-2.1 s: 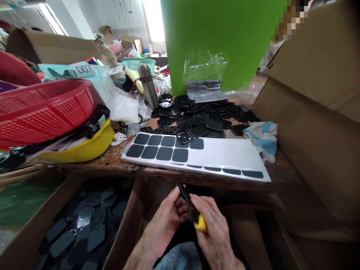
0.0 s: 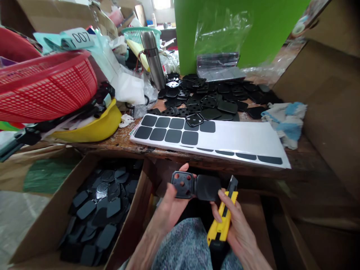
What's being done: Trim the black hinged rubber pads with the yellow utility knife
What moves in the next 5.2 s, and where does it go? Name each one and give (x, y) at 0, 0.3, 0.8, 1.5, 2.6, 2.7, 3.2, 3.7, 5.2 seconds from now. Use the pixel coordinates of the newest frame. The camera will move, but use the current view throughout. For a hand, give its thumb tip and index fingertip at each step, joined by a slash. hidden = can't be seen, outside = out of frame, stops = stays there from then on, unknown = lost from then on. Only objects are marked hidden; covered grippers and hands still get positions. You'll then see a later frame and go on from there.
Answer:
yellow utility knife: (223, 216) (218, 197) (212, 201) (218, 183) (245, 113) (244, 100) (213, 186) (216, 216) (223, 220)
black hinged rubber pad: (196, 187) (175, 181) (181, 185) (177, 206) (220, 112) (243, 115) stops
black hinged rubber pad: hidden hidden hidden (174, 113) (173, 110) (172, 98) (196, 164) (194, 193) (195, 190)
left hand: (176, 179)/(186, 168) (182, 182)/(186, 170) (184, 189)/(189, 178) (185, 203)/(192, 198) (174, 109)/(172, 105) (177, 106)/(174, 95) (185, 163)/(188, 158) unknown
right hand: (220, 192)/(218, 194) (210, 195)/(206, 186) (205, 202)/(193, 190) (214, 186)/(210, 180) (234, 105)/(237, 111) (237, 102)/(239, 105) (212, 181)/(202, 165) (214, 212)/(205, 198) (219, 196)/(219, 198)

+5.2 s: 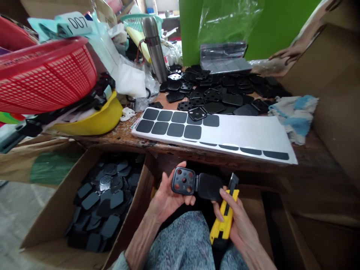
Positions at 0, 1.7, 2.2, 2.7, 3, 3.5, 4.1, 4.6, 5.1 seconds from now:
yellow utility knife: (224, 214) (237, 172) (234, 114) (223, 109) (222, 162) (211, 210) (227, 204) (242, 210) (228, 215)
black hinged rubber pad: (197, 184) (202, 152) (210, 99) (219, 75) hidden hidden hidden hidden hidden
black hinged rubber pad: (156, 105) (156, 105) (170, 105) (192, 104) (203, 159) (196, 179) (198, 189) (202, 194) (199, 189)
left hand: (172, 174)/(185, 165) (163, 119)/(166, 117) unknown
right hand: (221, 190)/(221, 193) (220, 159)/(218, 157) (220, 99)/(222, 101) (212, 107)/(208, 101) (209, 160)/(209, 162) (213, 210)/(204, 186) (217, 197)/(214, 196) (235, 189)/(231, 189) (224, 191)/(224, 193)

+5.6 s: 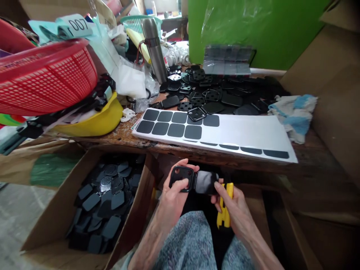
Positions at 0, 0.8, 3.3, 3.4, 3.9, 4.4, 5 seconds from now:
yellow utility knife: (226, 202) (213, 195) hidden (230, 204) (212, 203) (240, 199) (232, 203)
black hinged rubber pad: (194, 181) (183, 179) (200, 196) (202, 204) (200, 210) (187, 201) (184, 189)
blue and white cloth: (295, 116) (295, 116) hidden (205, 190) (201, 194) (217, 185) (196, 198)
left hand: (184, 176)/(186, 162) (186, 177)/(192, 169) (205, 195)/(208, 190) (205, 201)/(208, 193) (205, 210)/(208, 203) (191, 197)/(194, 194) (184, 187)/(186, 181)
right hand: (216, 183)/(214, 186) (206, 192)/(194, 182) unknown

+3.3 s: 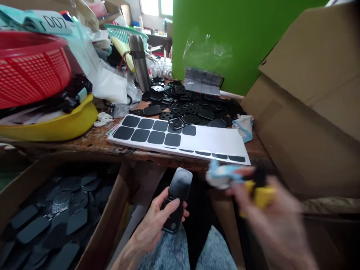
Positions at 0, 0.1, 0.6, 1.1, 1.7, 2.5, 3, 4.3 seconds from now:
yellow utility knife: hidden (203, 203) (189, 207) (212, 199) (205, 203) (189, 236) (186, 211) (200, 189)
black hinged rubber pad: (177, 198) (178, 206) (176, 213) (165, 207) (162, 195) (169, 197) (169, 207) (170, 210)
blue and white cloth: hidden (182, 193) (179, 199) (194, 188) (174, 203) (182, 197) (177, 194) (189, 189)
left hand: (181, 198)/(185, 194) (182, 204)/(185, 196) (182, 214)/(185, 207) (169, 203)/(172, 201) (162, 194)/(164, 188) (169, 196)/(172, 189) (177, 208)/(179, 196) (174, 213)/(178, 209)

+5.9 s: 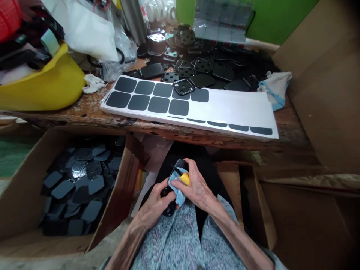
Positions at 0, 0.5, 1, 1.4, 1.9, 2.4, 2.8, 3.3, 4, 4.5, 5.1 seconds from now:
yellow utility knife: (184, 178) (191, 167) (213, 175) (192, 173) (184, 179) (206, 169) (218, 181) (198, 174) (193, 165) (184, 166) (227, 184)
black hinged rubber pad: (173, 189) (175, 189) (173, 186) (172, 187) (168, 192) (167, 191) (167, 187) (164, 186) (171, 188) (168, 190) (165, 183)
blue and white cloth: (177, 187) (182, 171) (208, 165) (181, 178) (175, 188) (198, 163) (211, 173) (182, 178) (179, 170) (175, 173) (216, 178)
left hand: (180, 190)/(185, 187) (181, 189)/(185, 189) (177, 189)/(182, 188) (179, 188)/(183, 185) (176, 193)/(180, 191) (172, 197)/(177, 197) (170, 191)/(174, 184) (165, 180)/(176, 183) (178, 186)/(183, 188) (179, 192)/(182, 196) (172, 189)/(174, 188)
right hand: (175, 177)/(182, 162) (180, 168)/(182, 167) (209, 157)/(206, 164) (180, 170)/(183, 163) (172, 179)/(178, 165) (197, 157)/(199, 162) (214, 164)/(211, 164) (184, 169)/(185, 173) (182, 165)/(182, 163) (172, 167)/(177, 166) (217, 165)/(218, 170)

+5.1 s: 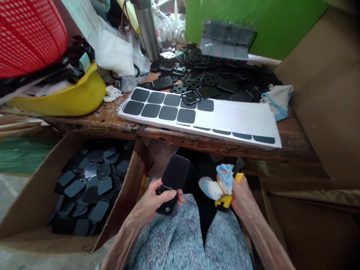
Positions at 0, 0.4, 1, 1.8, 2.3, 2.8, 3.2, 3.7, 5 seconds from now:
yellow utility knife: (231, 190) (243, 194) (206, 168) (236, 193) (195, 179) (322, 98) (292, 89) (244, 104) (221, 98)
black hinged rubber pad: (172, 185) (175, 178) (182, 187) (183, 174) (187, 175) (175, 144) (167, 92) (205, 100) (202, 79)
black hinged rubber pad: (157, 84) (157, 84) (157, 84) (157, 84) (157, 84) (157, 84) (157, 84) (157, 84) (179, 77)
blue and white cloth: (220, 182) (228, 182) (191, 172) (222, 182) (198, 162) (273, 118) (277, 96) (285, 98) (285, 98)
left hand: (178, 191)/(180, 191) (180, 180)/(182, 177) (182, 177)/(189, 173) (179, 173)/(188, 166) (191, 174)/(194, 169) (176, 136)/(176, 134) (173, 80)/(171, 78) (212, 87)/(216, 87) (173, 82)/(179, 71)
right hand: (221, 171)/(222, 176) (231, 174)/(233, 176) (190, 165)/(193, 166) (227, 172)/(226, 174) (199, 176)/(188, 152) (304, 83)/(299, 90) (288, 93)/(291, 89) (225, 86)/(225, 91) (206, 83)/(208, 83)

